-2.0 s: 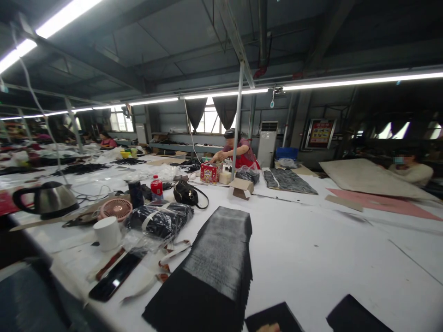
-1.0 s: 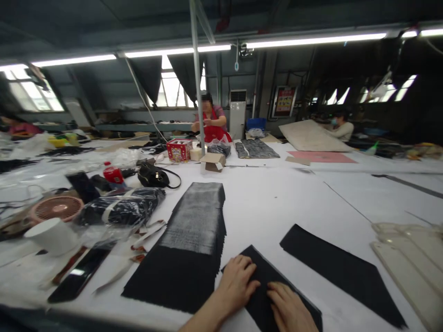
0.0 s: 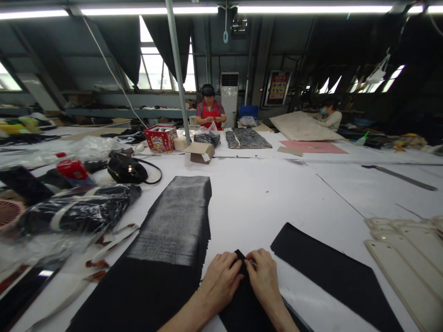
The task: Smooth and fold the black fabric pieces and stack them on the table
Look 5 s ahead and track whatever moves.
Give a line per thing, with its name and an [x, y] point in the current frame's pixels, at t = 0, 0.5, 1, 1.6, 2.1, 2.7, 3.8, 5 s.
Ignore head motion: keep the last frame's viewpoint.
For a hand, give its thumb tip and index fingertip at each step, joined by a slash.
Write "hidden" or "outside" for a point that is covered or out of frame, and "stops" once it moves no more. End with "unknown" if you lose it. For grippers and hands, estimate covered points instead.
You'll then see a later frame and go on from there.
black fabric piece: [248, 304] [242, 302] [237, 297] [236, 295] [236, 296] [235, 296] [246, 307] [261, 328]
left hand: [239, 276]/[244, 269] [238, 269]/[243, 263] [235, 266]/[244, 250] [235, 265]/[242, 252] [235, 266]/[242, 253] [229, 255]/[237, 245] [239, 270]/[250, 258] [260, 299]/[277, 291]
right hand: [251, 260]/[248, 262] [249, 262]/[243, 253] [247, 265]/[239, 252] [246, 265]/[238, 253] [246, 266]/[238, 254] [241, 256]/[234, 246] [266, 286]/[254, 272] [296, 323]/[282, 307]

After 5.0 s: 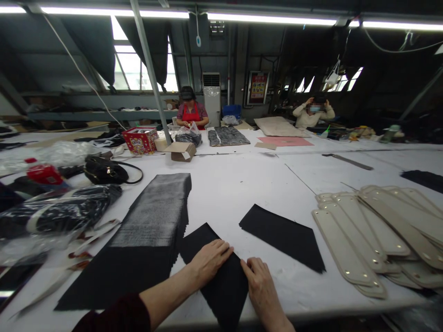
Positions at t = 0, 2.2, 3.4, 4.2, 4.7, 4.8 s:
black fabric piece: [221, 277] [263, 244] [274, 231] stops
black fabric piece: [119, 277] hidden [121, 281] [126, 274] [189, 278] [204, 280]
left hand: [224, 259]/[237, 252] [259, 225]/[260, 228] [150, 266]/[150, 264] unknown
right hand: [249, 270]/[240, 262] [287, 257]/[278, 248] [240, 254]/[237, 240] [167, 263]/[158, 263] [193, 236]/[184, 245] [213, 228]/[204, 242]

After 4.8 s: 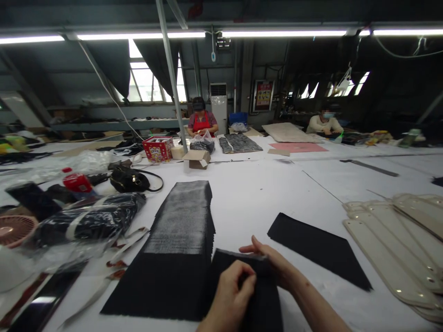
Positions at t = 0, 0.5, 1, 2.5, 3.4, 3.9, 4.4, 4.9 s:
black fabric piece: [246, 293] [255, 290] [246, 279] [234, 267] [252, 295] [256, 293] [264, 300] [267, 301]
left hand: [243, 274]/[244, 275] [243, 273]/[251, 266] [236, 262]/[242, 250] [231, 254]/[236, 241] [237, 260]/[245, 249] [245, 266]/[255, 256] [253, 276]/[267, 265] [266, 289]/[282, 277]
right hand: [251, 239]/[240, 253] [246, 256]/[243, 257] [247, 258]/[239, 250] [244, 254]/[233, 246] [259, 266]/[249, 259] [271, 275]/[260, 267] [284, 285]/[272, 276] [295, 295]/[282, 284]

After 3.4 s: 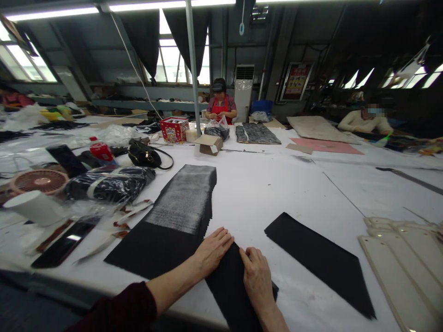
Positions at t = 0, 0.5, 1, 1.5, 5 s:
black fabric piece: [232, 286] [235, 285] [241, 293] [242, 293] [314, 252]
black fabric piece: [152, 251] [152, 251] [152, 251] [152, 251] [151, 242]
left hand: [226, 249]/[237, 241] [233, 256]/[246, 250] [239, 269]/[256, 261] [249, 284]/[269, 278] unknown
right hand: [247, 260]/[239, 251] [258, 272]/[249, 262] [270, 286]/[258, 274] [279, 299]/[267, 284] [181, 258]/[181, 257]

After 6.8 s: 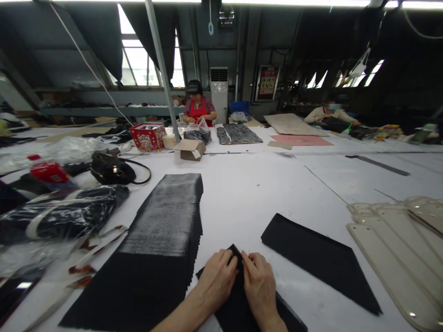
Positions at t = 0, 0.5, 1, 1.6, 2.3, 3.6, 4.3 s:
black fabric piece: [239, 302] [236, 297] [234, 295] [233, 293] [234, 293] [252, 314] [259, 325]
left hand: [236, 270]/[241, 263] [234, 265]/[243, 250] [233, 265]/[241, 250] [230, 263]/[234, 246] [230, 259]/[238, 245] [248, 278]/[261, 267] [260, 293]/[275, 285]
right hand: [248, 263]/[242, 252] [246, 267]/[238, 252] [245, 268]/[238, 254] [245, 267]/[238, 254] [246, 261]/[237, 249] [279, 297]/[265, 282] [291, 314]/[277, 298]

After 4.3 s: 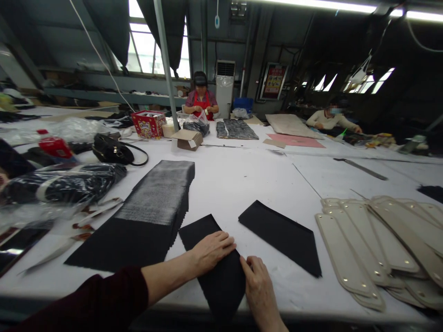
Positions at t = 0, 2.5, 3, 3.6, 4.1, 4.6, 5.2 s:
black fabric piece: [218, 269] [285, 226] [276, 217] [257, 223] stops
black fabric piece: [121, 244] [121, 244] [121, 244] [120, 248] [127, 239] [103, 247] [217, 257]
left hand: [226, 253]/[239, 248] [268, 207]/[272, 209] [247, 216]/[250, 209] [148, 239]/[152, 243] [111, 227]/[118, 225] [133, 224]/[140, 224] [213, 250]/[215, 240]
right hand: [248, 269]/[239, 258] [303, 225]/[293, 220] unknown

